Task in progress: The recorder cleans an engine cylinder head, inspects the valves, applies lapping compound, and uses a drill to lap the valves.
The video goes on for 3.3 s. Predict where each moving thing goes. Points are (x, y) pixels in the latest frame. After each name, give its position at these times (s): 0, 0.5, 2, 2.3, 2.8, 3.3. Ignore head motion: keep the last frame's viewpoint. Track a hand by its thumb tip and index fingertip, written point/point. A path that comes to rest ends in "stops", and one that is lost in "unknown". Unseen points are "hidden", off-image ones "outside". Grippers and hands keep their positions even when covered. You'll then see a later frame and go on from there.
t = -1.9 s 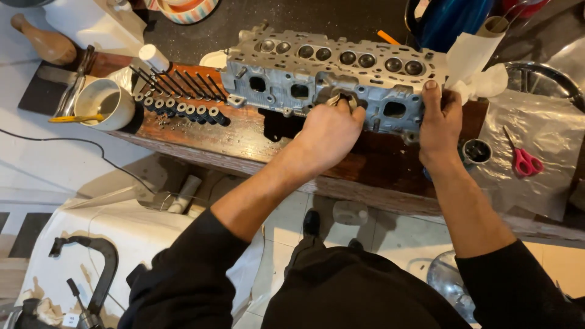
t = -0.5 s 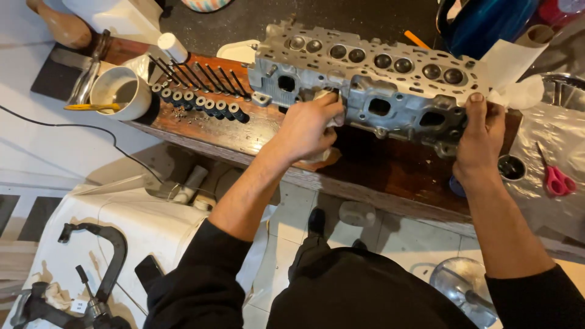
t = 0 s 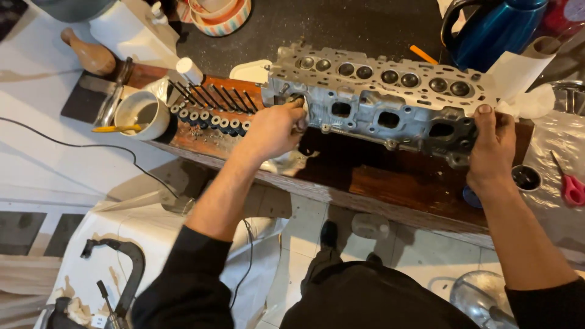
aluminium engine cylinder head: (375, 101) (378, 106) (396, 109) (395, 108) (375, 96) (372, 108)
stained white rag: (287, 157) (290, 154) (59, 288) stops
left hand: (295, 131)/(297, 126) (298, 129)/(295, 123) (198, 212)/(190, 204) (260, 110)/(259, 103) (263, 88)/(273, 92) (259, 90)/(264, 89)
right hand: (489, 111)/(483, 113) (484, 118)/(481, 115) (507, 137)/(494, 128) (513, 124)/(503, 125) (500, 129)/(514, 124) (516, 126)/(504, 130)

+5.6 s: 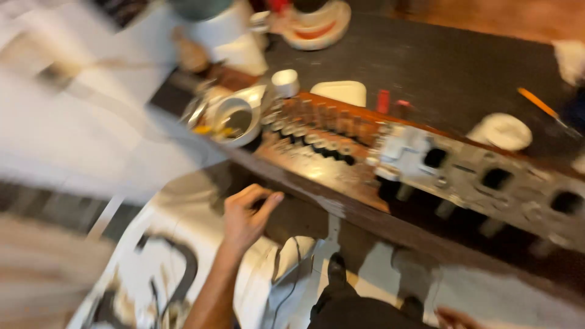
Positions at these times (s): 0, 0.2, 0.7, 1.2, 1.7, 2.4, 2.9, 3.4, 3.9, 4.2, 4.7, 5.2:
blue jar lid: outside outside outside (580, 246) outside outside outside outside outside outside outside outside
left hand: (280, 197)/(274, 200) (340, 252)/(342, 246) (529, 289)/(528, 272) (579, 263)/(578, 230) outside outside outside outside outside outside outside outside
right hand: (452, 325)/(439, 309) (436, 321)/(433, 306) (543, 325)/(554, 321) outside outside outside outside outside outside outside outside outside

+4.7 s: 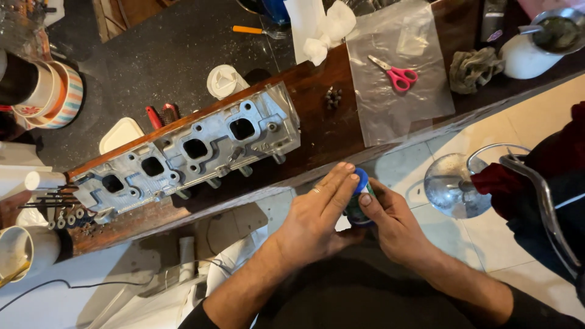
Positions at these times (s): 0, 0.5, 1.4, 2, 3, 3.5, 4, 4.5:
blue jar lid: (360, 180) (350, 180) (368, 177) (361, 121) (370, 116) hidden hidden hidden
small jar of lapping compound: (360, 205) (365, 193) (370, 189) (364, 131) (369, 129) hidden hidden hidden
left hand: (366, 222)/(358, 175) (365, 210)/(354, 163) (364, 172)/(363, 158) (370, 133)/(362, 105) (380, 130)/(369, 108) (386, 82)/(372, 96) (384, 84)/(372, 99) (388, 78)/(374, 96)
right hand: (366, 195)/(345, 186) (352, 206)/(353, 164) (354, 190)/(359, 154) (361, 142)/(368, 95) (358, 137)/(364, 104) (361, 139)/(365, 119) stops

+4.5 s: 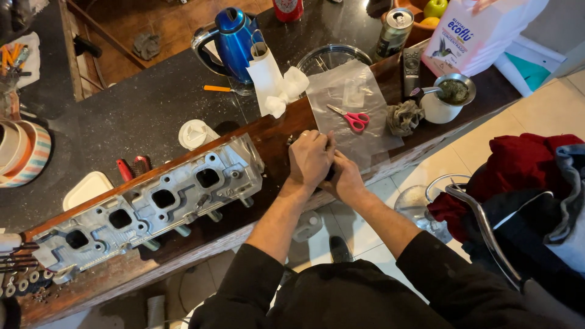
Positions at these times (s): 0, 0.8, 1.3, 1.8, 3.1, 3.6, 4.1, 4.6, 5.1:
blue jar lid: hidden (321, 165) (314, 120) (326, 132) hidden hidden hidden (321, 130) (321, 130)
small jar of lapping compound: hidden (327, 169) (320, 168) (320, 168) hidden hidden hidden (315, 161) (315, 161)
dark engine valve: hidden hidden hidden hidden outside (11, 247) (102, 260) (257, 282) (373, 232)
left hand: (333, 134)/(323, 149) (329, 177)/(321, 151) (303, 111)/(307, 104) (323, 105)/(316, 109) outside outside outside (243, 304)/(241, 295) (311, 178)/(308, 157)
right hand: (315, 185)/(319, 164) (319, 180)/(318, 159) stops

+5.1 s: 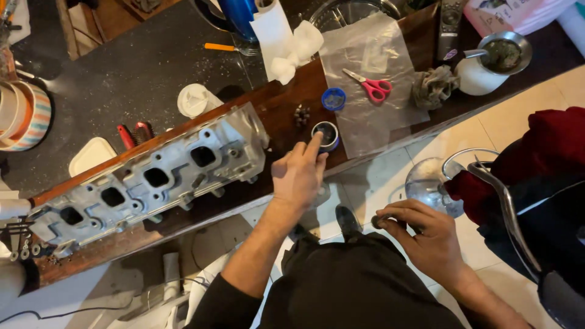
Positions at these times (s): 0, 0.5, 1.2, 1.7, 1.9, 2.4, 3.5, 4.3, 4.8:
dark engine valve: (386, 220) (390, 218) (399, 181) (402, 177) (398, 178) (394, 175) (397, 173) (388, 193) (392, 183)
left hand: (321, 157)/(318, 134) (316, 155)/(316, 136) (348, 202)/(344, 167) (340, 268)/(345, 199) (340, 269)/(343, 201) (343, 266)/(344, 200) (339, 237)/(353, 214) (337, 249)/(345, 202) (338, 254)/(346, 206)
right hand: (383, 224)/(378, 215) (386, 223)/(382, 213) (394, 179)/(400, 174) (411, 179)/(415, 171) (405, 182)/(407, 172) (402, 173)/(404, 170) (396, 176)/(417, 180) (379, 199)/(388, 184) (382, 184)/(398, 186)

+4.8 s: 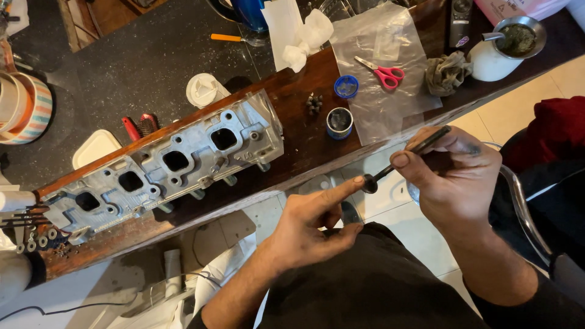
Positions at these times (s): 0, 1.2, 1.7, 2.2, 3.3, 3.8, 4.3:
dark engine valve: (407, 157) (406, 151) (400, 161) (393, 165) (362, 178) (369, 157) (392, 148)
left hand: (352, 230)/(361, 180) (359, 218)/(359, 183) (356, 217)/(355, 177) (358, 219)/(361, 185) (374, 184)/(341, 125) (369, 166)/(338, 89) (365, 253)/(342, 173)
right hand: (398, 158)/(413, 159) (395, 145)/(411, 152) (388, 158)/(411, 164) (378, 166)/(406, 162) (352, 182)/(371, 180) (359, 186)/(355, 170) (384, 162)/(381, 151)

